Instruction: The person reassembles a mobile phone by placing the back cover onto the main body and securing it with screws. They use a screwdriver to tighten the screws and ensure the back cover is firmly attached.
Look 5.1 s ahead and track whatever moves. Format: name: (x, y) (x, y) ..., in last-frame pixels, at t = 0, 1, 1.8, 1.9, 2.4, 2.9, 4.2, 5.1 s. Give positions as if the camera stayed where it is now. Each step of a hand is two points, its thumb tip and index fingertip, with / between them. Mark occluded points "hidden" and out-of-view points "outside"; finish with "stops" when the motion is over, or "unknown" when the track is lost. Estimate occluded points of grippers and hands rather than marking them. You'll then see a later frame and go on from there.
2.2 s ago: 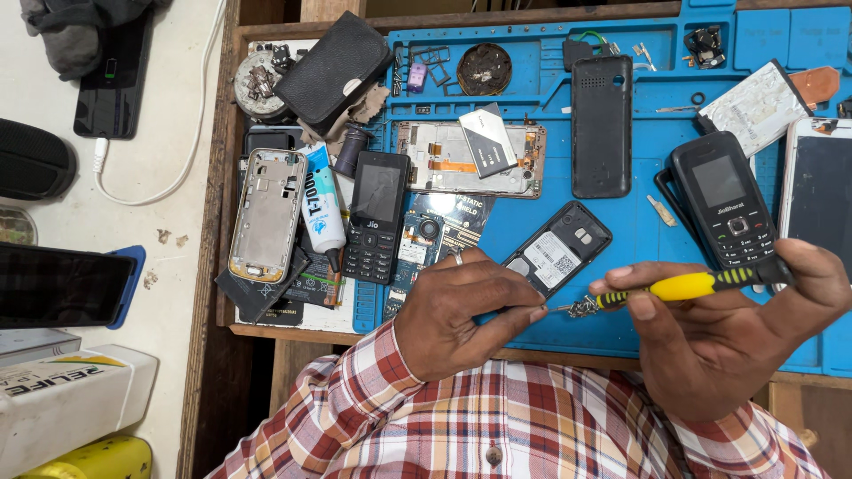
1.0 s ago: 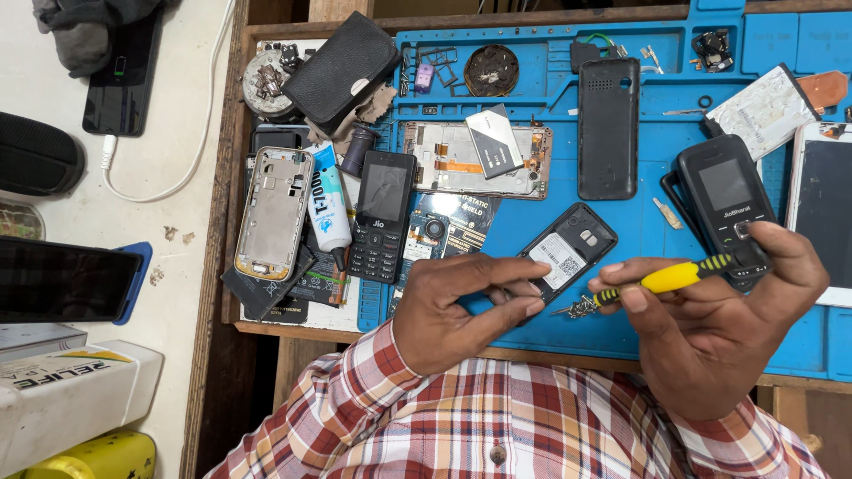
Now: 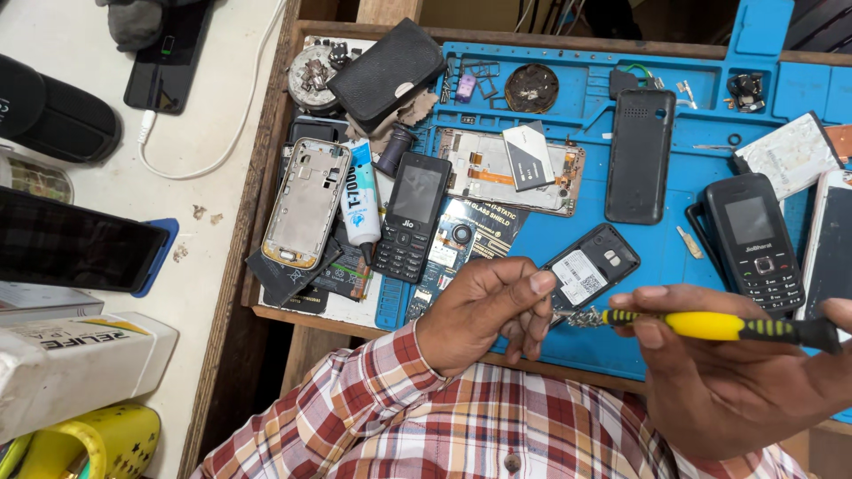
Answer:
yellow and black screwdriver: (695, 325) (694, 318) (632, 256) (627, 254) (615, 252) (605, 259) (593, 258) (592, 260)
black phone body with white label: (582, 273) (582, 273) (569, 281) stops
left hand: (540, 276)/(538, 317) (546, 286)/(548, 320) (552, 353)/(549, 228) (549, 353)/(548, 229) (551, 349)/(549, 231) (553, 346)/(551, 230) (553, 350)/(546, 217) (549, 348)/(539, 216)
right hand: (661, 309)/(802, 287) (653, 308)/(802, 294) (608, 261)/(692, 232) (605, 259)/(687, 231) (598, 256)/(675, 220) (587, 265)/(663, 233) (567, 267)/(635, 220) (562, 266)/(642, 238)

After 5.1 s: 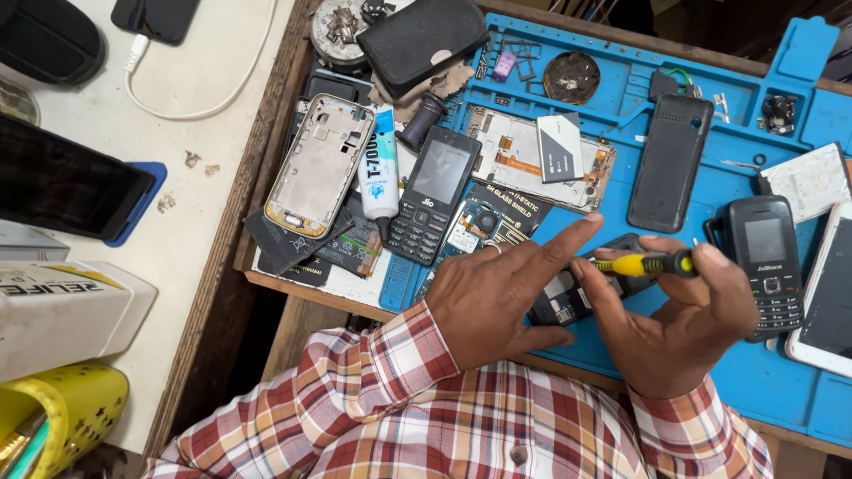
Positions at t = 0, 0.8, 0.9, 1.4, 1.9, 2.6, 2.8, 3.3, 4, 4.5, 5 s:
yellow and black screwdriver: (628, 266) (611, 259) (625, 256) (618, 260) (610, 251) (613, 248) (615, 260) (620, 251) (777, 262) (743, 321) (712, 300)
black phone body with white label: (580, 285) (577, 289) (579, 288) (579, 287) (579, 287) (580, 287) (580, 289) (586, 290) (600, 286) (612, 297) (562, 219)
left hand: (568, 349)/(590, 214) (558, 351)/(577, 217) (559, 351)/(578, 217) (562, 351)/(581, 217) (559, 350)/(577, 214) (560, 351)/(580, 216) (562, 350)/(582, 217) (566, 350)/(587, 217) (562, 335)/(595, 227) (579, 306)/(577, 278) (559, 263)/(554, 216)
right hand: (589, 268)/(695, 251) (594, 270)/(685, 232) (598, 263)/(698, 232) (590, 266)/(689, 233) (599, 266)/(687, 210) (599, 268)/(685, 211) (591, 258)/(685, 220) (589, 257)/(675, 221) (691, 269)/(839, 215) (690, 333)/(744, 276) (668, 336)/(683, 311)

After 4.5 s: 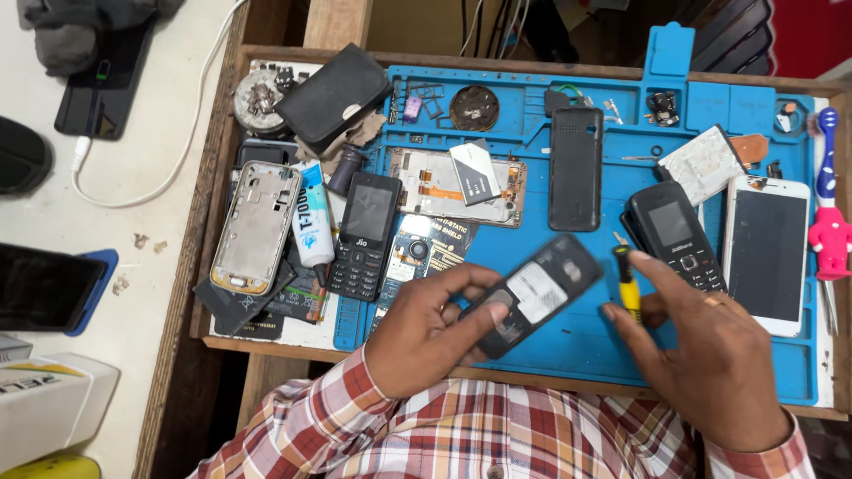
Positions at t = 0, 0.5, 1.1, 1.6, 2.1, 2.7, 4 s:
yellow and black screwdriver: (630, 298) (593, 285) (566, 299) stops
black phone body with white label: (531, 297) (470, 234) (483, 244) (483, 257) (481, 257) (477, 258) (323, 176)
black phone back cover: (575, 169) (575, 169) (575, 169) (575, 169) (575, 169) (574, 165) (552, 307)
left hand: (500, 311)/(501, 285) (472, 276)/(466, 232) (478, 294)/(471, 228) (481, 294)/(474, 231) (478, 289)/(472, 230) (459, 283)/(465, 230) (275, 183)/(313, 142)
right hand: (614, 316)/(643, 255) (590, 323)/(596, 298) (587, 334)/(594, 323) (738, 293)/(734, 273) (642, 308)/(643, 290) (532, 212)/(587, 157) (579, 347)/(582, 301)

